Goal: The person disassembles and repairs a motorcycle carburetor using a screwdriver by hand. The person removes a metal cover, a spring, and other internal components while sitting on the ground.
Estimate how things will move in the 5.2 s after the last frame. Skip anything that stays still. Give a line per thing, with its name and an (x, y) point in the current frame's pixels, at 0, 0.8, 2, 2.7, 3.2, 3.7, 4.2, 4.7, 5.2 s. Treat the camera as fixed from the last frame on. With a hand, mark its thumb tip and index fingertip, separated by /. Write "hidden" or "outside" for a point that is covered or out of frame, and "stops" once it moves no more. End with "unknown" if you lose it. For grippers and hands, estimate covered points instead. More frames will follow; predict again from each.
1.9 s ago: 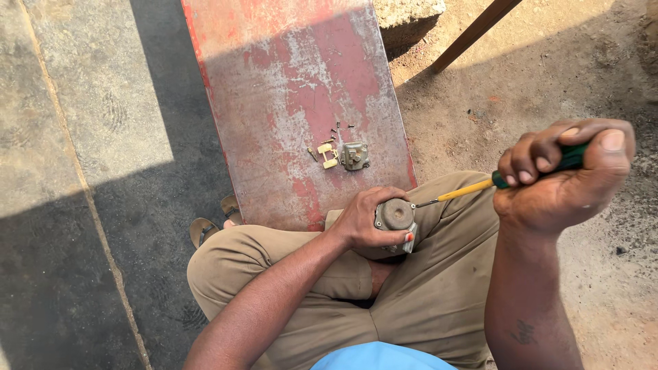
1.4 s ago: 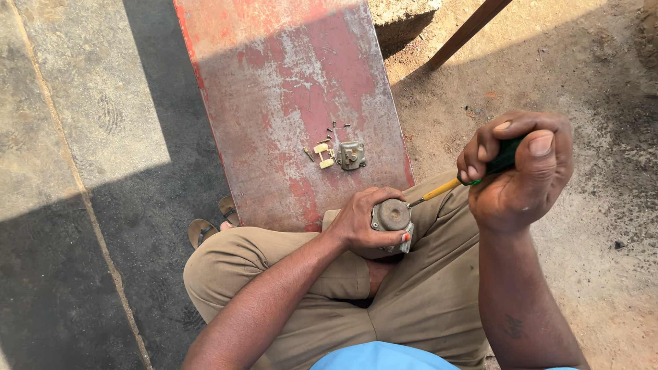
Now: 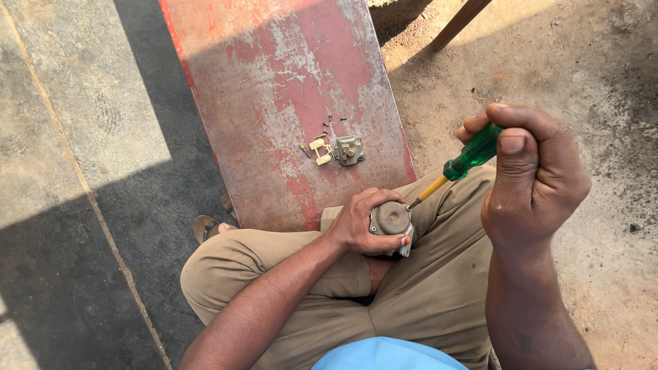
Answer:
grey metal carburetor: (392, 223) (396, 222) (348, 135) (321, 84) (254, 71) (242, 67) (244, 74) (238, 78) (244, 84)
green and yellow screwdriver: (454, 170) (475, 182) (439, 223) (433, 118) (490, 60) (435, 152) (356, 187) (363, 196) (375, 220)
left hand: (402, 241)/(401, 203) (408, 242)/(404, 204) (376, 162)/(336, 106) (272, 95)/(310, 52) (219, 70)/(264, 49) (209, 80)/(252, 45) (197, 83)/(252, 43) (194, 95)/(244, 46) (196, 106)/(255, 54)
right hand: (509, 134)/(500, 112) (555, 162)/(538, 142) (427, 151)/(411, 136) (318, 127)/(326, 43) (586, 20)/(565, 9) (448, 183)/(437, 158) (368, 207)/(362, 180) (377, 214)/(369, 189) (378, 218)/(374, 192)

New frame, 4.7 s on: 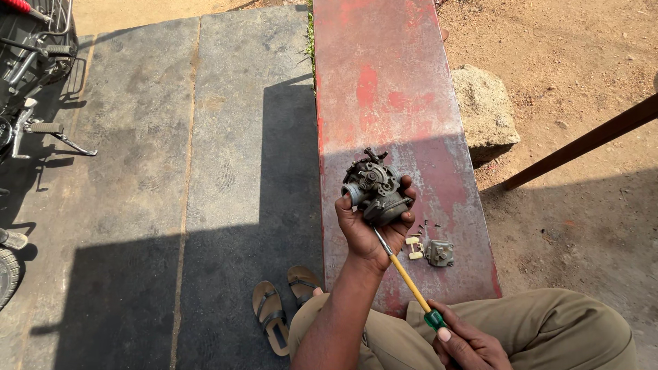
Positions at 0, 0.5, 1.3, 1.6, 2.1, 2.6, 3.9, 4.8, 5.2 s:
grey metal carburetor: (376, 190) (382, 196) (353, 192) (403, 199) (429, 191) (405, 193) (357, 169) (362, 172) (367, 180)
green and yellow screwdriver: (429, 311) (436, 340) (429, 321) (492, 226) (464, 194) (446, 205) (459, 258) (415, 285) (414, 295)
left hand: (344, 194)/(385, 171) (345, 201)/(392, 179) (326, 194)/(362, 176) (364, 194)/(403, 177) (404, 188)/(401, 176) (366, 180)/(399, 172) (318, 164)/(366, 145) (329, 164)/(374, 158) (333, 170)/(382, 169)
right hand: (442, 333)/(434, 306) (440, 339)/(437, 311) (439, 343)/(439, 304) (478, 241)/(474, 234) (440, 200)/(454, 188) (430, 210)/(445, 180) (462, 291)/(459, 258) (427, 301)/(414, 277) (432, 305)/(409, 287)

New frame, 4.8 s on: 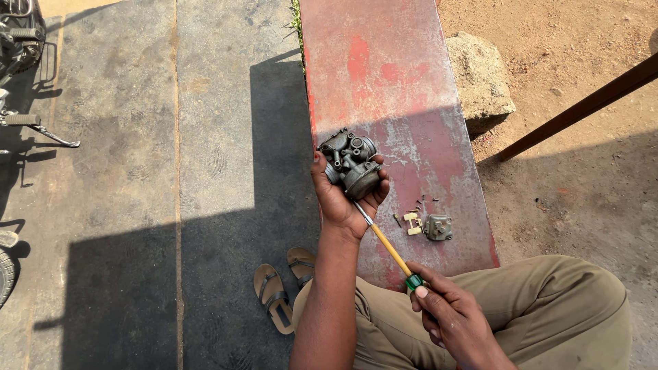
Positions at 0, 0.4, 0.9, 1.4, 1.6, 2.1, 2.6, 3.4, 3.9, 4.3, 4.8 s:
grey metal carburetor: (350, 163) (355, 172) (342, 171) (362, 167) (367, 164) (377, 172) (378, 172) (387, 168) (410, 156) (393, 152) (384, 157)
green and yellow screwdriver: (409, 275) (409, 286) (405, 262) (426, 256) (433, 255) (431, 241) (434, 243) (425, 198) (426, 191) (428, 186) (429, 180)
left hand: (315, 156)/(362, 147) (319, 163)/(370, 158) (309, 160)/(359, 159) (339, 154)/(369, 158) (357, 153)/(374, 158) (387, 162)/(374, 167) (384, 166)/(364, 171) (404, 164)/(377, 175) (396, 159)/(373, 174) (394, 151)/(370, 168) (404, 151)/(377, 166)
right hand: (422, 292)/(408, 267) (427, 296)/(403, 277) (415, 291)/(410, 259) (432, 271)/(431, 251) (442, 259)/(434, 244) (430, 248)/(437, 242) (423, 241)/(435, 239) (412, 198)/(417, 186) (389, 154)/(404, 144) (380, 155)/(403, 144) (416, 180)/(423, 174)

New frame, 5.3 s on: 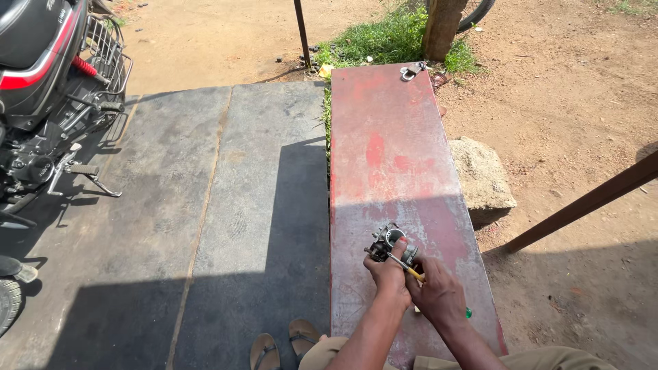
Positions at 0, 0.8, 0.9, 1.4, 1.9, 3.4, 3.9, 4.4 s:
grey metal carburetor: (391, 245) (394, 242) (394, 242) (392, 241) (389, 242) (396, 238) (412, 246) (420, 254)
green and yellow screwdriver: (421, 277) (424, 274) (424, 273) (423, 273) (420, 275) (456, 275) (476, 290) (464, 292)
left hand: (402, 241)/(381, 248) (405, 239)/(385, 249) (406, 238)/(385, 248) (404, 239)/(383, 249) (403, 240)/(382, 249) (401, 234)/(389, 239) (413, 240)/(414, 245) (414, 250)/(427, 255)
right hand: (410, 274)/(419, 265) (414, 270)/(418, 260) (413, 269)/(419, 261) (411, 272)/(418, 258) (410, 272)/(416, 263) (447, 278)/(455, 278) (454, 272)/(453, 273) (447, 273)/(444, 279)

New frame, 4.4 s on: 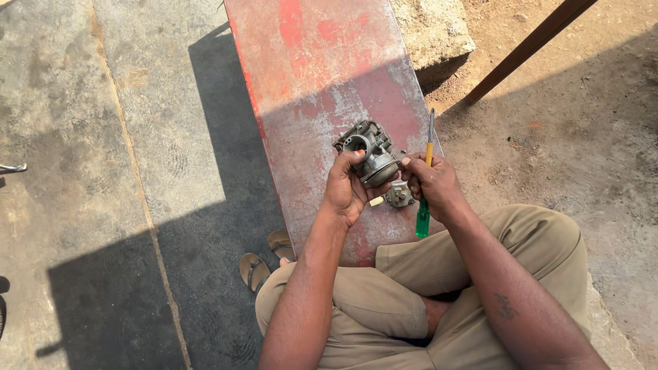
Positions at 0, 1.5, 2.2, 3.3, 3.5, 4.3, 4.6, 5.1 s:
grey metal carburetor: (368, 152) (318, 144) (325, 144) (363, 157) stops
green and yellow screwdriver: (427, 175) (404, 205) (410, 212) (418, 204) (415, 204) (412, 206) stops
left hand: (358, 151)/(377, 149) (296, 147)/(328, 136) (307, 147)/(339, 137) (345, 157)/(363, 145) (345, 156)/(364, 146) (345, 152)/(372, 150) stops
right hand: (405, 160)/(403, 167) (386, 189)/(372, 183) (387, 187)/(384, 192) (399, 170)/(394, 178) (398, 171)/(396, 182) (397, 170)/(397, 180) stops

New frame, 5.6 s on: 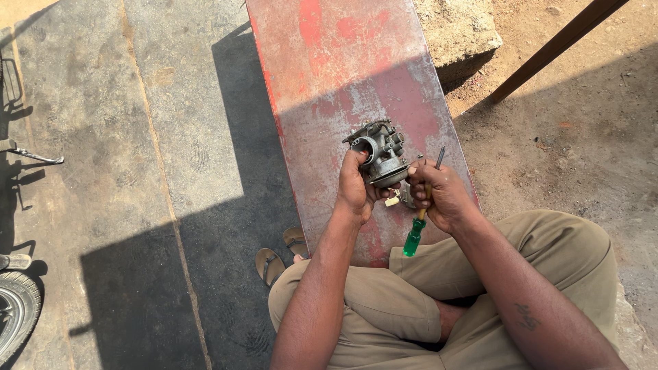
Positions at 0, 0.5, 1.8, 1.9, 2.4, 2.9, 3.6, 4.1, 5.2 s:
grey metal carburetor: (378, 152) (380, 153) (385, 161) stops
green and yellow screwdriver: (424, 206) (426, 205) (435, 204) (436, 203) (442, 197) (444, 196) (443, 203) stops
left hand: (362, 152)/(393, 153) (362, 151)/(393, 152) (365, 154)/(402, 159) (365, 154)/(405, 163) (366, 155)/(408, 164) (366, 155)/(406, 160) (368, 153)/(396, 156) (370, 155)/(388, 152) (369, 157)/(391, 150)

